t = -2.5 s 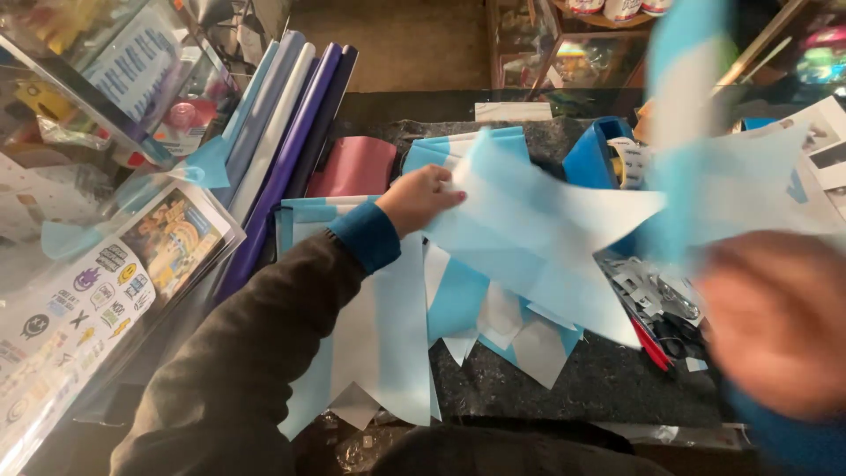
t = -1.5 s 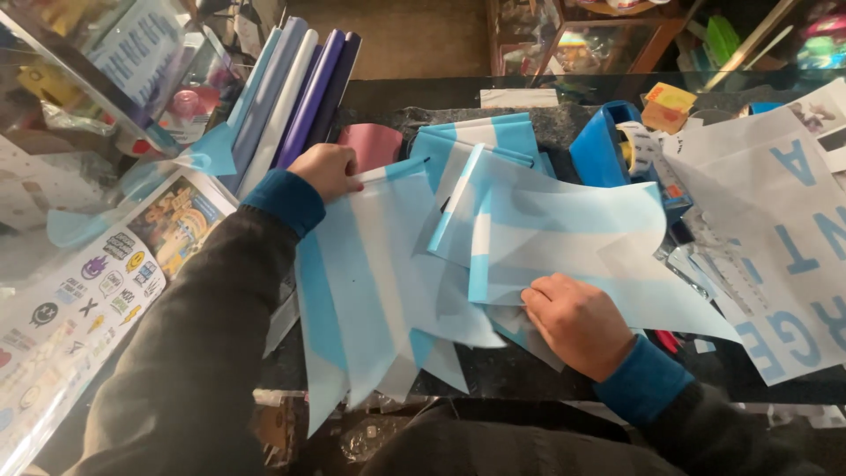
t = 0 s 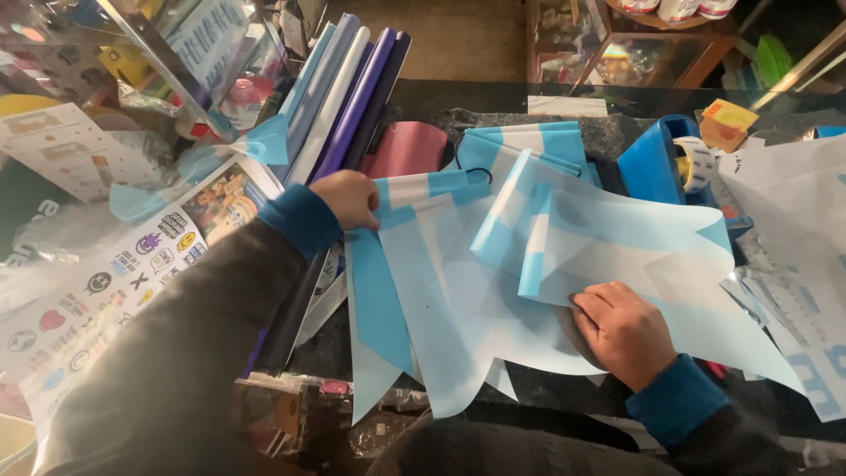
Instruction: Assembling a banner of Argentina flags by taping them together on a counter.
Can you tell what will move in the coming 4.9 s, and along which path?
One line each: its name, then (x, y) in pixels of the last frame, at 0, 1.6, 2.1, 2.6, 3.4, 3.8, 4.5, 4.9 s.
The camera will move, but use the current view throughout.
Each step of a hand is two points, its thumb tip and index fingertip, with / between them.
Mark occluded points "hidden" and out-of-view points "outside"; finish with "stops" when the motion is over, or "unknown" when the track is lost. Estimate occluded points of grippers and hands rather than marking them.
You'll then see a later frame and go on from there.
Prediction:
blue and white swallowtail paper flag: (634, 264) hidden hidden outside (557, 349) (527, 376) (514, 321) (517, 323)
banner of joined blue and white flags: (443, 258) (434, 226) (454, 185) (506, 243) (510, 214) (489, 225) (477, 209) (474, 202)
black cord: (480, 173) hidden (390, 215) (423, 310) (419, 315) (408, 293) (430, 290) (431, 306)
left hand: (375, 229)/(370, 208) (323, 49)/(307, 99) (316, 127)/(321, 157) (431, 249)/(435, 260) (405, 326)/(408, 333) (378, 300)/(383, 297) (388, 316)/(393, 313) (398, 345)/(392, 336)

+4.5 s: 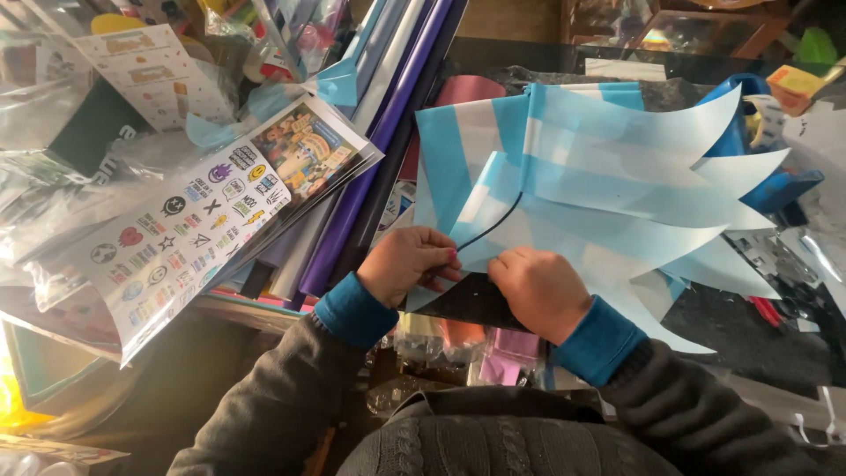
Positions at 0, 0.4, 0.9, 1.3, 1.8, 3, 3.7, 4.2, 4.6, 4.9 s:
blue and white swallowtail paper flag: (582, 251) (585, 253) (587, 261) (587, 271) (580, 273) (584, 267) (576, 281) (583, 282) (603, 294) (604, 287)
left hand: (449, 248)/(452, 247) (459, 274)/(451, 267) (463, 296)/(463, 270) (465, 298)/(458, 293) (462, 297)/(454, 278) (464, 299)/(476, 275) (473, 243)/(469, 238) (496, 269)/(489, 256) (494, 270)/(509, 259) (489, 268)/(505, 258)
right hand: (501, 283)/(502, 281) (512, 288)/(512, 284) (560, 329)/(551, 290) (539, 248)/(535, 241) (516, 207)/(507, 185) (531, 188)/(507, 184) (523, 194)/(510, 188) (529, 205)/(515, 195) (562, 219)/(538, 207) outside

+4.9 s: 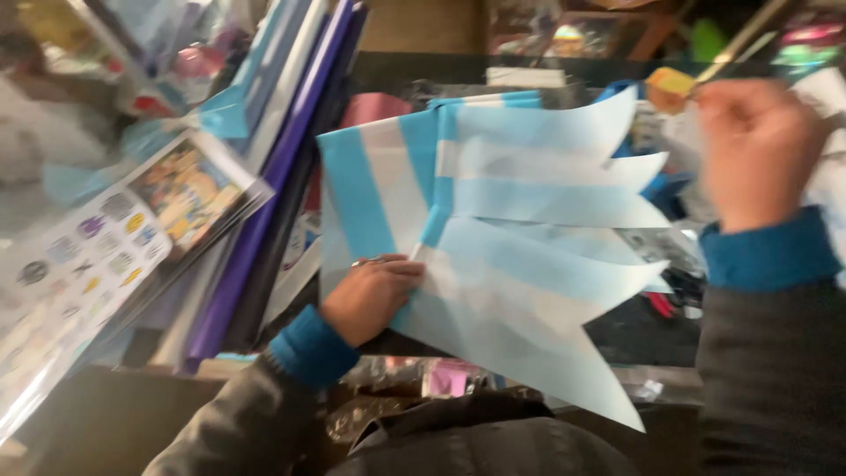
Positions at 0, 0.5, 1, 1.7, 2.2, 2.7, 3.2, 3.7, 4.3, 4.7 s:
left hand: (404, 296)/(419, 284) (406, 314)/(429, 276) (408, 307)/(428, 273) stops
right hand: (706, 100)/(701, 107) (672, 152)/(663, 157) (710, 178)/(695, 172) (684, 200)/(679, 200) (583, 217)/(574, 223) (430, 263)/(431, 262) (432, 252)/(432, 261) (425, 254)/(425, 256) (430, 274)/(430, 246) (445, 248)/(451, 209)

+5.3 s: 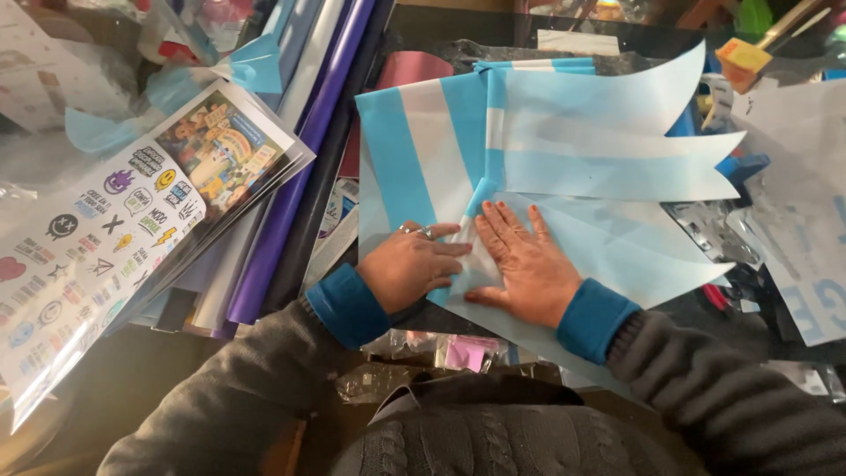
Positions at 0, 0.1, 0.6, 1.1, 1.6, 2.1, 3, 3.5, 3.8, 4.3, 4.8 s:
blue and white swallowtail paper flag: (568, 264) (563, 265) (570, 265) (561, 281) (567, 264) (554, 273) (573, 240) (593, 219) (590, 211) (590, 209) (597, 218)
banner of joined blue and white flags: (502, 136) (502, 136) (502, 136) (502, 136) (502, 136) (507, 125) (488, 129) (475, 124) (472, 123) (457, 136) (465, 148)
black cord: hidden hidden hidden hidden hidden hidden hidden (538, 303) (543, 311) (544, 323) (547, 330)
left hand: (448, 286)/(454, 274) (447, 284)/(448, 278) (430, 290)/(445, 284) (431, 335)/(436, 318) (472, 217)/(454, 213) (491, 219)/(480, 218) (492, 202)/(487, 205) (506, 194)/(503, 196) (505, 184)/(504, 189) (515, 191)/(507, 197) (526, 311)/(538, 303)
right hand: (467, 296)/(478, 216) (465, 300)/(479, 215) (472, 300)/(473, 220) (484, 309)/(489, 219) (531, 335)/(531, 267) (517, 196)/(532, 171) (539, 299)/(554, 299) (523, 313)/(536, 314) (539, 329)/(554, 332) (554, 356)/(563, 355) (547, 364)/(559, 365)

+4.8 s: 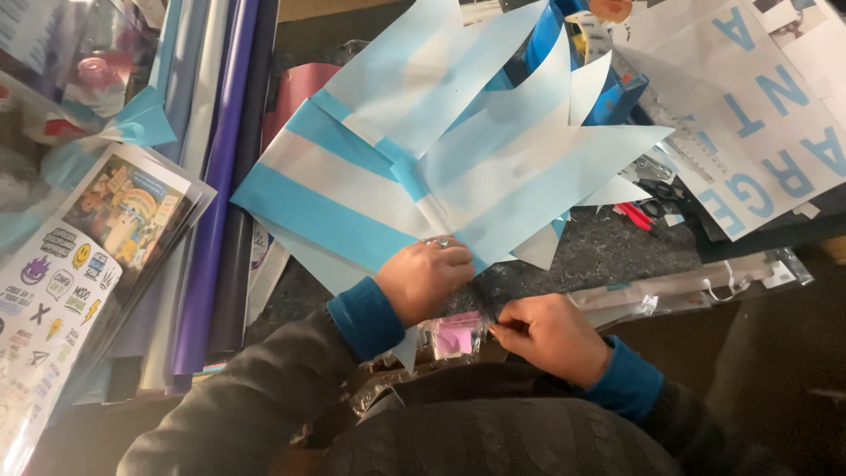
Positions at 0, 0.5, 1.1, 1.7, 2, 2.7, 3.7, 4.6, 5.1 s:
blue and white swallowtail paper flag: (500, 178) (502, 173) (507, 171) (507, 170) (507, 172) (507, 161) (501, 162) stops
left hand: (458, 287)/(467, 276) (474, 295)/(470, 279) (469, 314)/(477, 280) (470, 315)/(482, 276) (470, 315)/(480, 277) (472, 312)/(482, 273) (468, 317)/(482, 280) stops
right hand: (494, 331)/(507, 327) (543, 293)/(541, 288) (637, 56)/(635, 65) (666, 87)/(659, 89) (660, 97)/(656, 100) (688, 87)/(685, 81) (489, 247)/(491, 245) (484, 255)/(510, 256) (510, 274)/(470, 235)

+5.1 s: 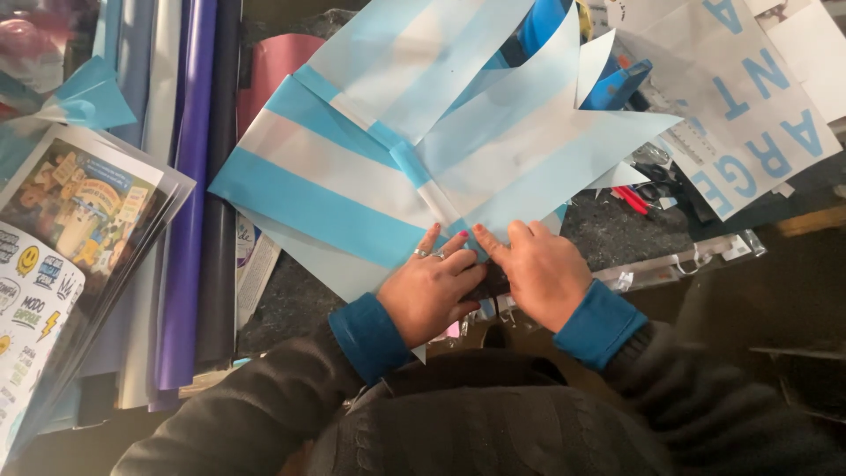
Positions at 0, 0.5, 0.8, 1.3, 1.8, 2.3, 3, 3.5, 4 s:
blue and white swallowtail paper flag: (500, 153) (504, 160) (504, 157) (505, 165) (531, 164) (570, 154) (620, 129) (617, 132) (539, 168)
banner of joined blue and white flags: (357, 115) (357, 115) (357, 115) (364, 129) (379, 134) (390, 130) (384, 133) (383, 136) (377, 138)
black cord: (496, 304) (496, 304) (496, 304) (507, 289) (520, 272) (516, 243) (506, 218) (509, 211) hidden
left hand: (471, 311)/(483, 274) (480, 307)/(483, 267) (450, 268)/(477, 238) (475, 264)/(489, 246) (503, 258)/(516, 235) (508, 221)/(518, 206) (499, 197)/(495, 179) (499, 195)/(495, 175) (490, 262)/(493, 248)
right hand: (512, 265)/(471, 226) (561, 254)/(525, 229) (535, 245)/(522, 228) (539, 246)/(532, 225) (529, 246)/(536, 232) (538, 216)/(550, 207) (520, 185)/(506, 185) (510, 190)/(525, 174) (519, 247)/(520, 236)

